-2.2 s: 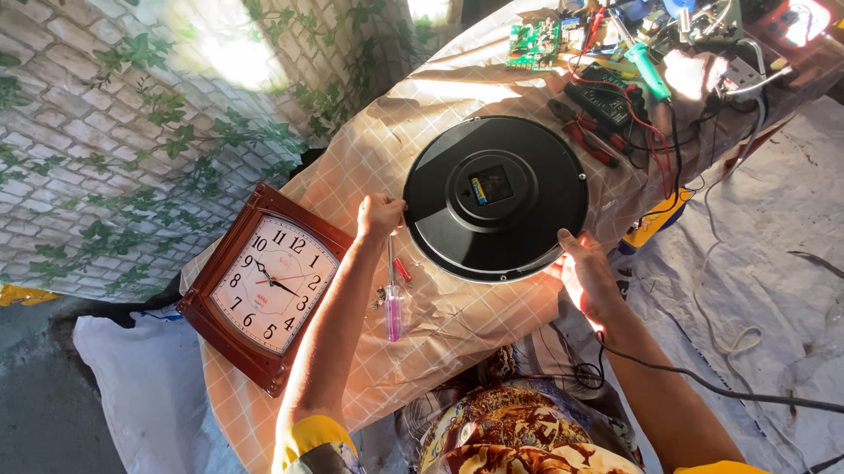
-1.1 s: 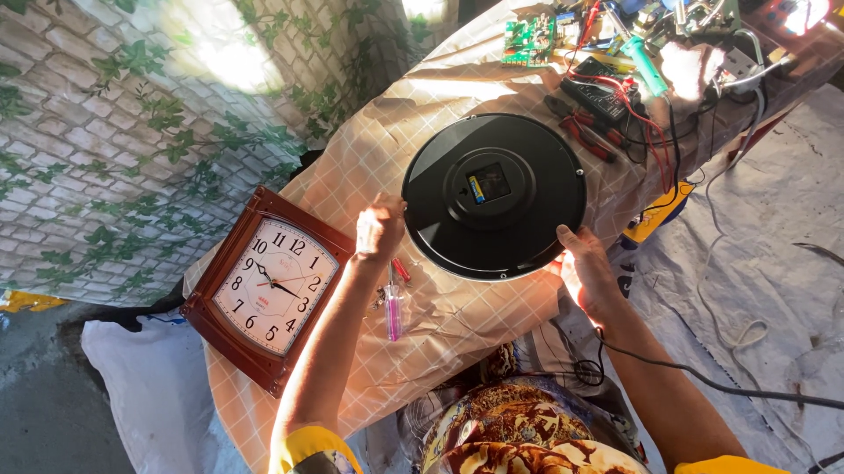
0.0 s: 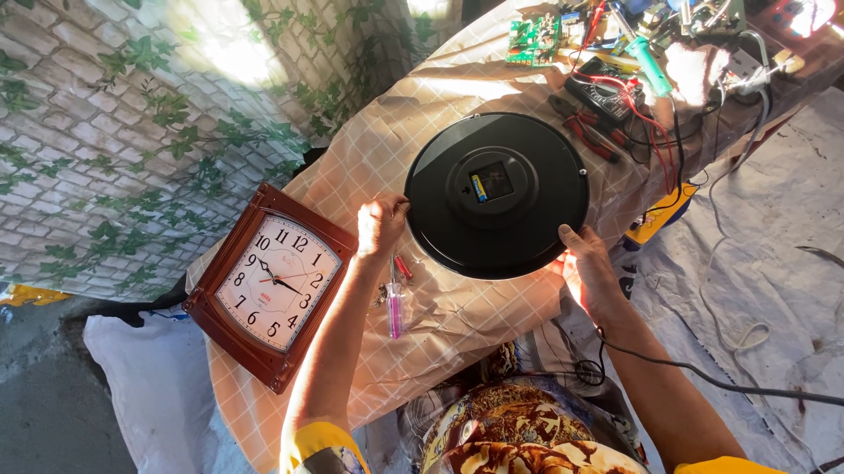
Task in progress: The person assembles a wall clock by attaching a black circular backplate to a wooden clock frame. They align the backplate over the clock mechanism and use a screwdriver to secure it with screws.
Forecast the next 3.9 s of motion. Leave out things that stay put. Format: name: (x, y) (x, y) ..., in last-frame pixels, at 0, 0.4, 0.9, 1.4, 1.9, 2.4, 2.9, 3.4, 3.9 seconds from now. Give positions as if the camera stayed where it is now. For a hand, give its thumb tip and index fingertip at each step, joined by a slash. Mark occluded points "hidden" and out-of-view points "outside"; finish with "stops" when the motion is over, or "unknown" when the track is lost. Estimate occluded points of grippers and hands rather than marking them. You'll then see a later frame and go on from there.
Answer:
round black clock backplate: (496, 195) (495, 194) (496, 194) (486, 184) (478, 182) stops
left hand: (407, 203)/(411, 200) (399, 200)/(403, 195) (412, 203)/(412, 198) (406, 204)/(406, 200) (396, 209)/(397, 203) (396, 210)/(396, 202) (366, 236)/(365, 223) (408, 307)/(381, 284) (392, 324)/(383, 306)
right hand: (561, 221)/(558, 222) (562, 219)/(560, 220) (560, 218)/(559, 220) (550, 200)/(554, 203) (548, 194)/(565, 174) (553, 160)/(554, 141) (580, 188)/(576, 170) (567, 229)/(558, 220) (481, 279)/(470, 267)

